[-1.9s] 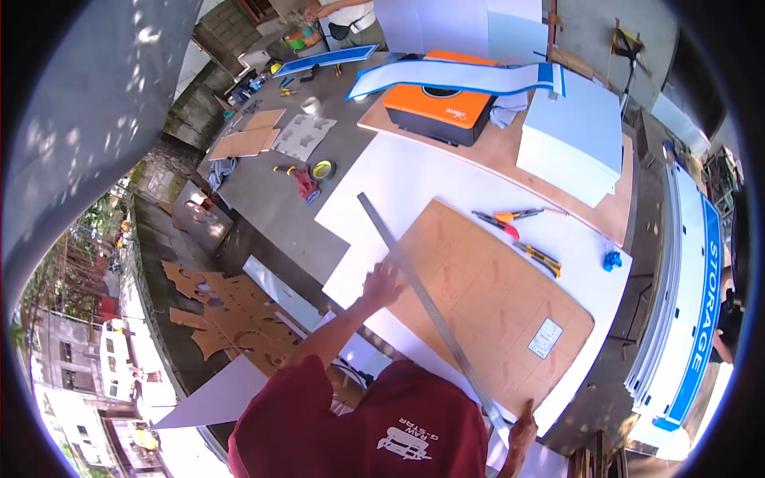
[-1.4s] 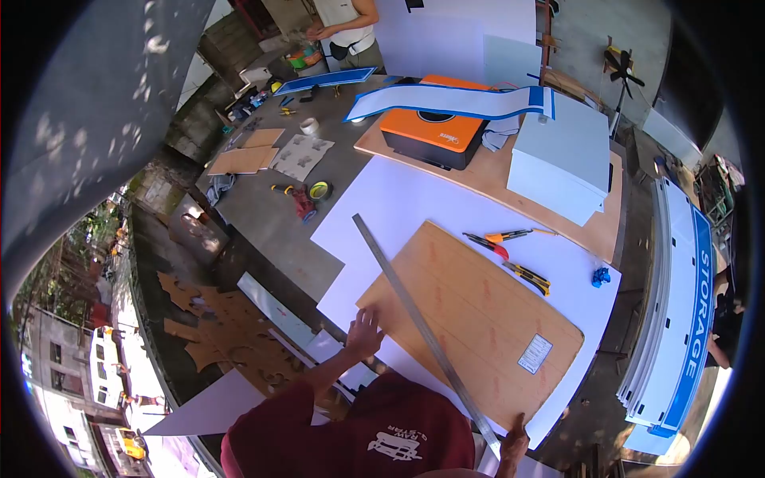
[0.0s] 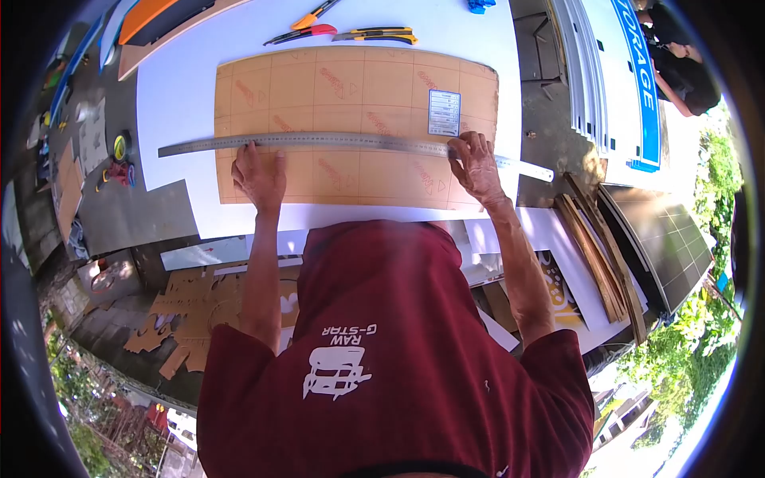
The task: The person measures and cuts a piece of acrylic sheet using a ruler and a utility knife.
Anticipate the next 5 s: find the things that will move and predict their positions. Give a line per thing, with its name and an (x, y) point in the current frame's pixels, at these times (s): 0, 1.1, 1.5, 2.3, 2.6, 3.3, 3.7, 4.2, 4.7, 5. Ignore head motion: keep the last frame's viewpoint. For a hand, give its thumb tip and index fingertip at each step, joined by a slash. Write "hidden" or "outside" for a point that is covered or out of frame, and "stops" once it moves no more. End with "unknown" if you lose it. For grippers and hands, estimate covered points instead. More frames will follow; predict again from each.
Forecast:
brown paper-covered acrylic sheet: (356, 125) (356, 125) (356, 125) (364, 122) (360, 80) (365, 76) stops
long steel ruler: (359, 141) (381, 173) (404, 179) (453, 184) (445, 181) (454, 179) (462, 167) stops
left hand: (281, 155)/(251, 142) (373, 190)/(369, 166) (394, 185)/(395, 143) (403, 199)/(418, 188) (402, 151)/(415, 137) (447, 130)/(456, 92) (459, 120)/(465, 86) stops
right hand: (455, 162)/(452, 143) (433, 251)/(443, 236) (421, 285)/(429, 281) (444, 278)/(442, 280) (443, 281)/(441, 283) (458, 280)/(455, 279) (472, 274)/(468, 275) stops

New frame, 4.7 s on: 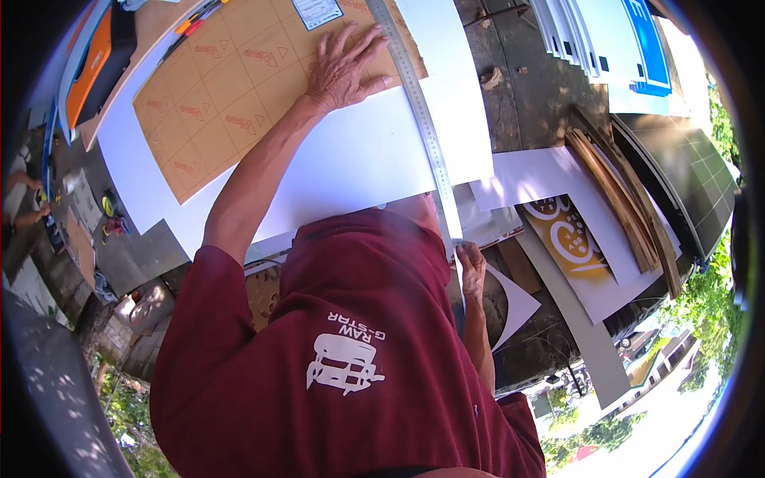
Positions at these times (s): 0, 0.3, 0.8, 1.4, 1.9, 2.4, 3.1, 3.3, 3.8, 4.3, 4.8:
brown paper-covered acrylic sheet: (269, 72) (269, 72) (269, 72) (256, 80) (276, 118) (304, 125) stops
long steel ruler: (426, 125) (426, 126) (429, 119) (472, 46) (328, 112) (263, 130) (264, 123) (272, 119) (303, 110) (307, 104) (319, 102)
left hand: (389, 77)/(385, 38) (389, 78)/(386, 38) (391, 82)/(384, 35) (395, 114)/(376, 59) (393, 182)/(383, 140) (231, 148)/(194, 162) (210, 134)/(177, 149) (211, 135)/(175, 150) (207, 139)/(178, 148) stops
right hand: (458, 247)/(456, 246) (458, 246)/(455, 246) (463, 246)/(461, 247) (518, 227)/(525, 217) (439, 153)/(447, 142) (365, 122)/(349, 101) (416, 110)/(402, 95) (421, 115)/(405, 95) (429, 104)/(413, 87) (429, 95)/(416, 77) (432, 95)/(419, 77)

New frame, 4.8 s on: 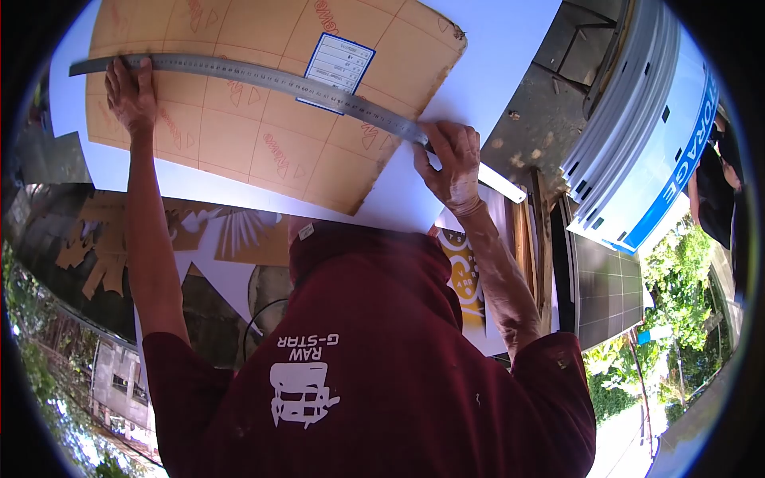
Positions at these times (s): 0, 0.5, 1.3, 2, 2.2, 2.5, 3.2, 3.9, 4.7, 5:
brown paper-covered acrylic sheet: (265, 86) (265, 86) (265, 86) (265, 86) (265, 86) (265, 86) (265, 86) (265, 86) (259, 65) (273, 72)
long steel ruler: (293, 84) (294, 84) (289, 84) (208, 68) (198, 66) (195, 62) (193, 59) (201, 62) (247, 68) (260, 78)
left hand: (149, 60)/(116, 57) (149, 61)/(117, 57) (149, 60)/(115, 58) (118, 63)/(90, 75) (115, 63)/(90, 72) (115, 62)/(88, 75) (116, 60)/(88, 73) (119, 61)/(88, 72) (113, 68)/(100, 60) (125, 69)/(109, 61)
right hand: (422, 147)/(424, 125) (422, 148)/(422, 126) (421, 146)/(423, 124) (403, 143)/(400, 119) (407, 142)/(400, 121) (411, 142)/(402, 123) (415, 141)/(403, 125) (412, 142)/(397, 125) (403, 144)/(400, 123) (422, 162)/(422, 145)

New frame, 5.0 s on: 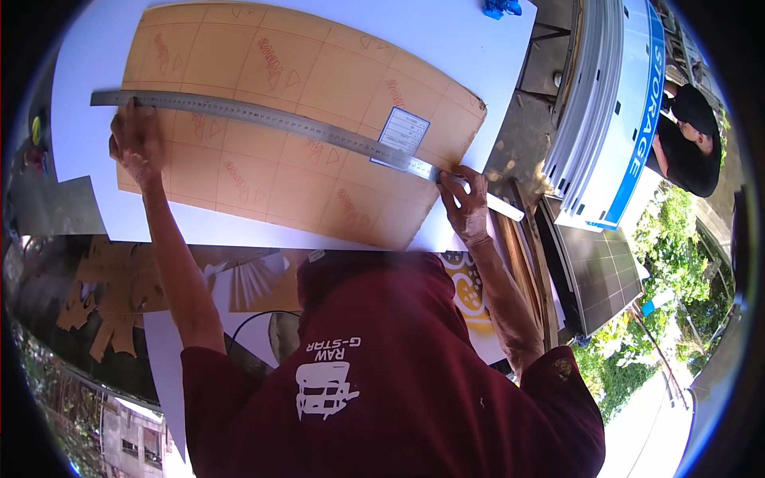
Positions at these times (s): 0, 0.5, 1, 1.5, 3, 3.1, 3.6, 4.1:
brown paper-covered acrylic sheet: (293, 122) (335, 144) (336, 148) (331, 139) stops
long steel ruler: (308, 127) (370, 155) (382, 160) (384, 161) (384, 160) (380, 158) (335, 139) (322, 135)
left hand: (153, 110)/(134, 99) (177, 127)/(167, 109) (178, 129)/(168, 110) (187, 119)/(158, 107) (186, 116)/(153, 107) (187, 117)/(158, 108) (201, 114)/(162, 106) (204, 114)/(161, 107)
right hand: (442, 189)/(442, 175) (468, 209)/(473, 195) (476, 200)/(477, 189) stops

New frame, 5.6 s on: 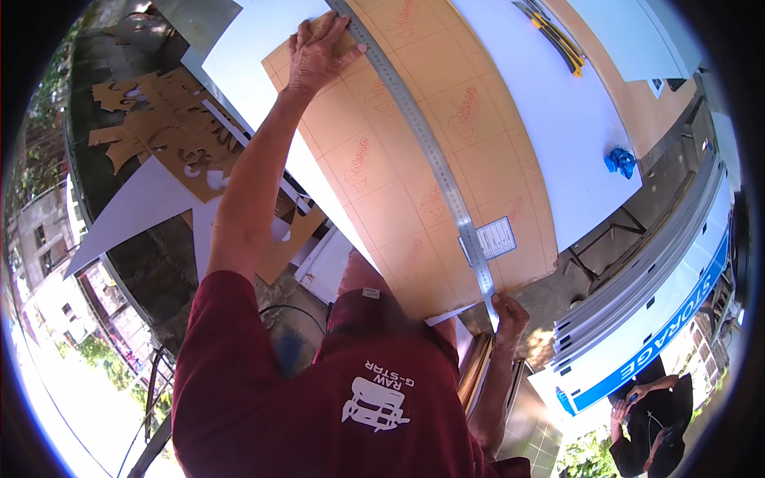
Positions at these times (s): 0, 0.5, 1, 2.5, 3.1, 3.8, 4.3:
long steel ruler: (433, 155) (445, 180) (447, 183) (432, 157) (428, 148) (432, 156) (433, 159)
yellow and black utility knife: (555, 38) (555, 38) (555, 38) (557, 38) (377, 13) (366, 13) (369, 19)
left hand: (364, 49)/(346, 16) (396, 98)/(373, 42) (405, 133)/(371, 43) (411, 143)/(370, 54) (412, 140)/(372, 52) (409, 138)/(385, 52) (410, 139)/(385, 53)
right hand: (495, 297)/(497, 293) (494, 297)/(495, 293) (493, 296)/(494, 292) (553, 54)/(566, 44) (371, 26)/(376, 6) (357, 31)/(362, 10) (360, 34)/(362, 17)

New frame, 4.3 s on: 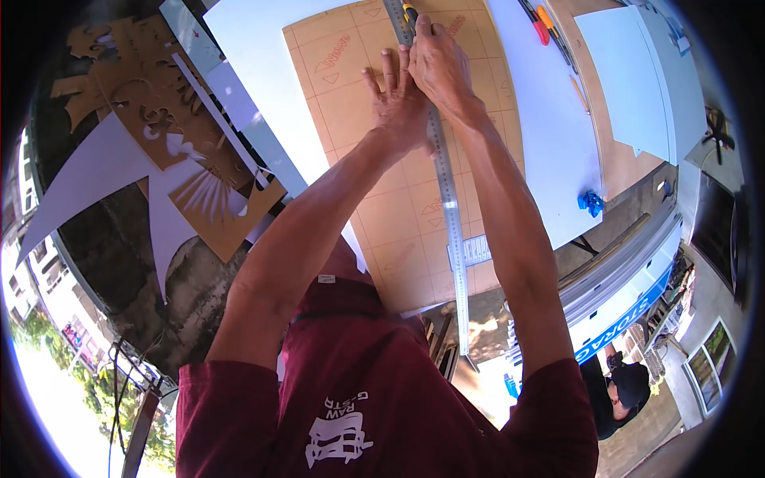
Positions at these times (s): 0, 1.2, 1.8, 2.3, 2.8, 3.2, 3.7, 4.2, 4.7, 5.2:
long steel ruler: (445, 177) (449, 195) (450, 208) (451, 209) (448, 213) (447, 209) (446, 210) (451, 219) stops
yellow and black utility knife: (412, 18) (439, 91) (458, 177) (466, 221) (467, 249) (463, 263) (464, 254) (467, 251) (469, 241) (468, 240)
left hand: (425, 152)/(425, 63) (425, 140)/(416, 61) (427, 154)/(411, 58) (427, 153)/(414, 56) (424, 151)/(417, 55) (419, 145)/(413, 52) (425, 156)/(423, 104) (438, 195)/(435, 117) stops
right hand: (414, 39)/(420, 21) (445, 125)/(450, 93) (460, 212)/(472, 184) (464, 256)/(478, 228) (469, 279)/(483, 254) (461, 281)/(468, 268) (461, 273)/(469, 260) (463, 272)/(474, 260) (467, 265)/(480, 249) (467, 267)/(480, 252)

